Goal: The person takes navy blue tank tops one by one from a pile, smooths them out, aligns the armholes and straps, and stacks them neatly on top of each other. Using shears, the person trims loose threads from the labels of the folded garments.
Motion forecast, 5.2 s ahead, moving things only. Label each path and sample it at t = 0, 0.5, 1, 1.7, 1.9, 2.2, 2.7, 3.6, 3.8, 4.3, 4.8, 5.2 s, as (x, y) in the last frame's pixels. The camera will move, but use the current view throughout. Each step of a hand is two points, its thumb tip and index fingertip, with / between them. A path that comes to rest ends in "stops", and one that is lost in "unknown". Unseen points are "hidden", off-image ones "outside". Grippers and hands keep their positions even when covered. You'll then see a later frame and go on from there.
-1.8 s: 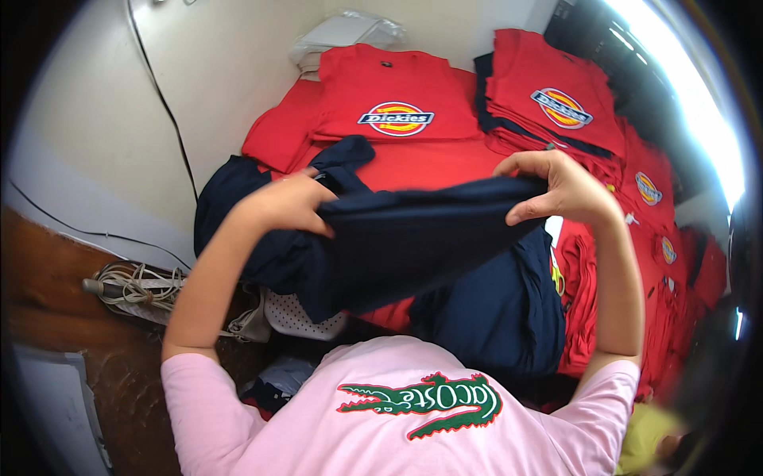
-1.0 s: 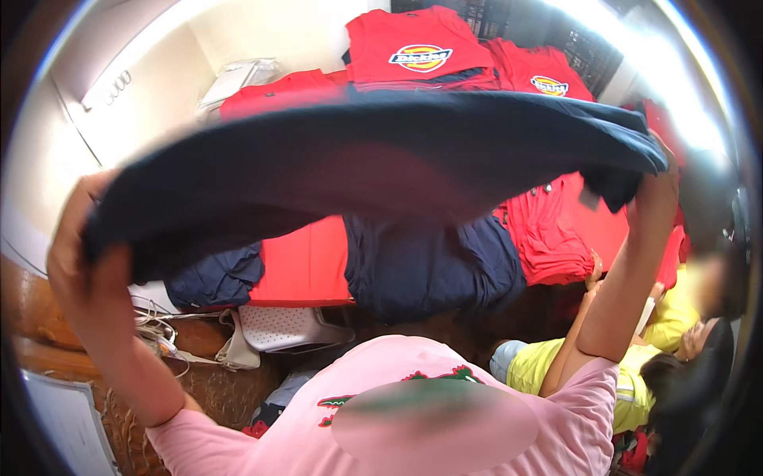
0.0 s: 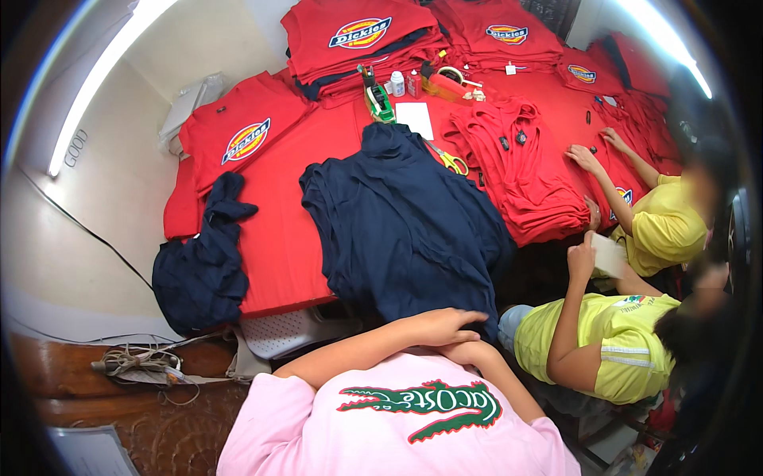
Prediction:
navy tank top: (411, 226) (387, 212) (332, 220) (319, 215) (345, 212) (350, 207) (287, 273) (314, 251) (324, 229) (315, 196) (322, 213) (324, 232)
stack of navy tank tops: (328, 214) (371, 215) (325, 217) (260, 166) (260, 166) (260, 166) (260, 166) (260, 166) (260, 166) hidden hidden hidden
left hand: (468, 332)/(485, 312) (346, 241)/(314, 235) (289, 229)/(273, 204) (311, 209)/(304, 194) (314, 205)/(310, 191) (325, 151)/(331, 154) (213, 328)/(221, 325) (275, 209)/(282, 199) (280, 193)/(296, 188) (248, 140)/(259, 141) (268, 273)/(261, 275) (275, 296)/(273, 304)
right hand: (419, 347)/(413, 340) (466, 217)/(492, 198) (398, 230)/(412, 221) (345, 164)/(345, 153) (420, 122)/(425, 124) (415, 139)/(417, 141) (492, 248)/(476, 249) (322, 195)/(326, 195) (360, 166)/(367, 165) (387, 109)/(391, 105) (412, 227)/(420, 230) (445, 233)/(451, 245)

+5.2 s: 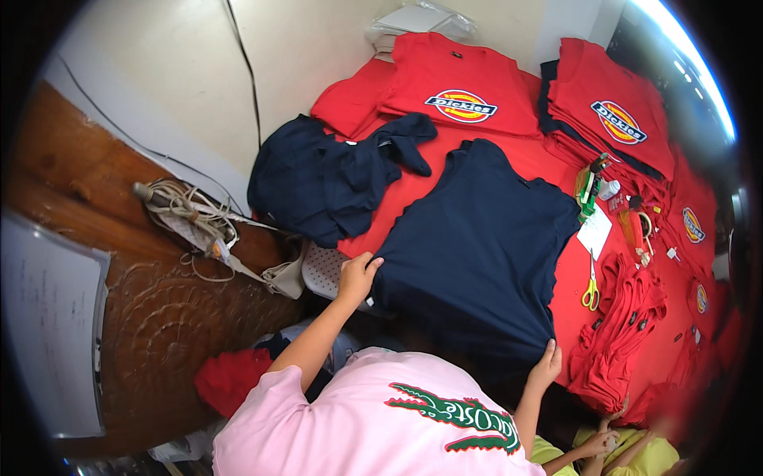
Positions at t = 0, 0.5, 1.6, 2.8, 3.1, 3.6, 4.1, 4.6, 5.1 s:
navy tank top: (334, 176) (336, 167) (404, 240) outside (506, 306) (484, 247) (460, 243) stops
navy tank top: hidden hidden (298, 171) (298, 171) (298, 171) (298, 171) (298, 171) (293, 178) (255, 173)
left hand: (381, 262)/(371, 265) (405, 182)/(405, 174) (520, 38)/(516, 12) outside (413, 188)/(405, 146) (389, 255)/(382, 244) (359, 233)/(351, 224) (340, 204)/(329, 187) (317, 153)/(326, 144)
right hand: (547, 341)/(540, 351) (532, 327)/(535, 325) (426, 139)/(435, 100) unknown

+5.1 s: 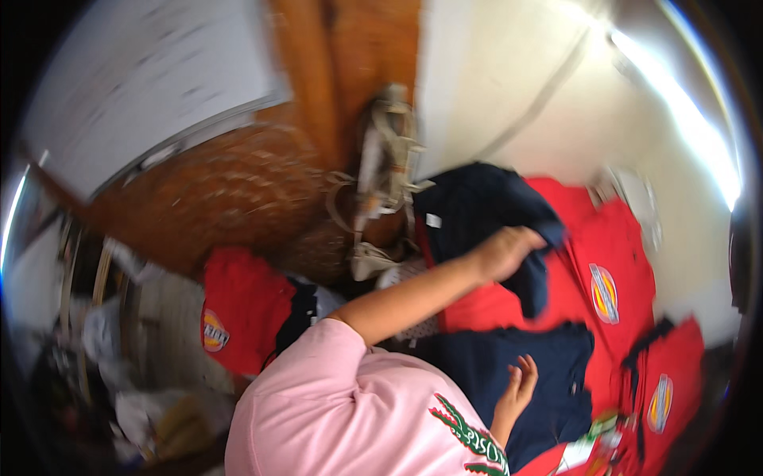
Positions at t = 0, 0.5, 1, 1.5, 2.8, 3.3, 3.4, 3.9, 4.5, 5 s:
navy tank top: (507, 226) (427, 341) (447, 374) (576, 311) (583, 395) (642, 432) (651, 441) (557, 470) outside (492, 437)
left hand: (532, 248)/(541, 247) (484, 310)/(498, 323) (472, 311)/(473, 289) (483, 266)/(496, 246) (518, 375)/(524, 371) (662, 233)/(666, 218) (700, 218)/(716, 198) (688, 351)/(724, 307) (539, 340)/(572, 347) (380, 350)/(394, 357)
right hand: (518, 370)/(528, 358) (470, 278)/(475, 266) (513, 278)/(516, 278) (597, 378)/(591, 370) (599, 412)/(609, 398) unknown

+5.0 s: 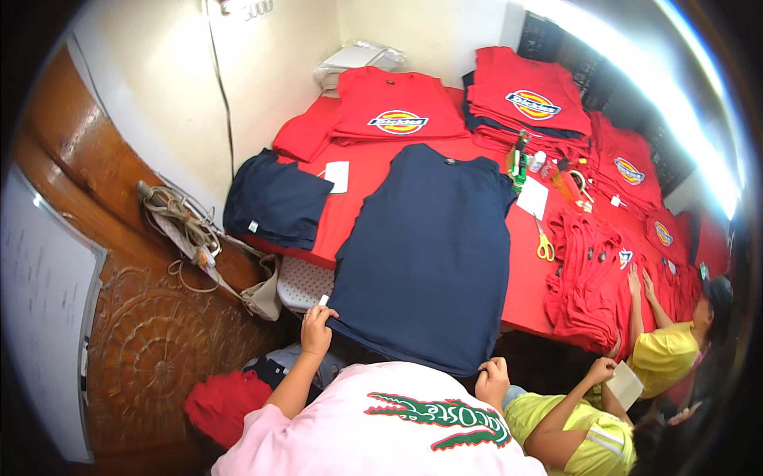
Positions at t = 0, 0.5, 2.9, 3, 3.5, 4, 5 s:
navy tank top: (277, 200) (277, 200) (407, 140) (431, 163) (448, 147) (431, 240) (311, 152)
navy tank top: hidden hidden hidden (308, 210) (308, 210) (308, 210) (296, 199)
left hand: (324, 325)/(335, 316) (311, 268)/(299, 255) (224, 34)/(224, 10) (265, 36)/(272, 27) (249, 146)/(262, 128) (327, 332)/(333, 330) (273, 195)/(269, 202)
right hand: (487, 373)/(484, 370) (494, 343)/(500, 323) (649, 101)/(649, 98) (623, 106)/(618, 105) (658, 213)/(651, 192) (491, 369)/(475, 362) (455, 263)/(451, 247)

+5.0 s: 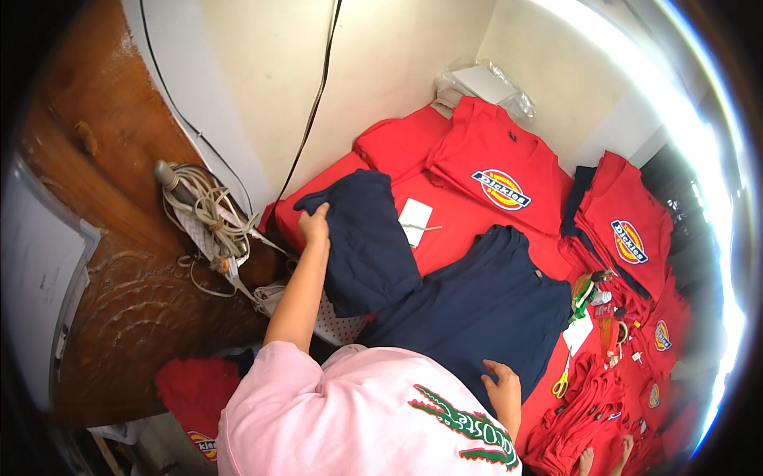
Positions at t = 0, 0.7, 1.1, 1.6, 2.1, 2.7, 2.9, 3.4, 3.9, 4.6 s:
navy tank top: (364, 244) (421, 262) (547, 266) (549, 317) (504, 341) (507, 340) (553, 344) (552, 405) (633, 281) (499, 380)
navy tank top: hidden (369, 253) (425, 249) stops
beige string with yellow tag: hidden hidden (380, 228) (412, 137) (296, 130) (347, 192) stops
left hand: (333, 202)/(325, 204) (466, 331)/(479, 321) (393, 195)/(401, 164) (276, 23)/(306, 17) (303, 1)/(322, 2) (484, 283)/(497, 259) (552, 335)/(575, 309) (522, 399)/(550, 375) (688, 120)/(667, 96) (347, 388)/(366, 391)
right hand: (485, 379)/(490, 362) (452, 302)/(456, 277) (616, 270)/(626, 256) (619, 346)/(618, 327) (544, 359)/(561, 343) (565, 358)/(572, 346) (591, 332)/(589, 327) unknown

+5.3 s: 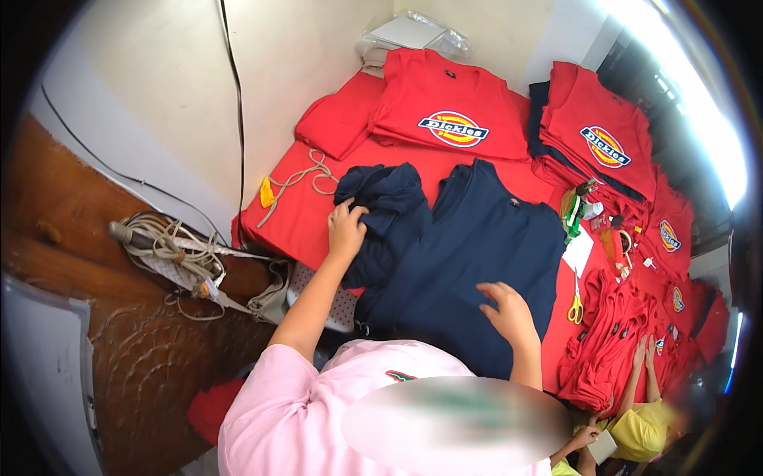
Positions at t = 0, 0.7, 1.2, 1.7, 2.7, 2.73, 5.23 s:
navy tank top: (384, 220) (381, 100) (412, 125) (556, 142) (471, 287) (471, 287) hidden
navy tank top: hidden hidden hidden (357, 213) (357, 213) (357, 213) (616, 319)
left hand: (357, 218)/(357, 202) outside/(442, 2) unknown
right hand: (485, 309)/(482, 290) (454, 146)/(505, 64) (614, 278)/(619, 242) unknown

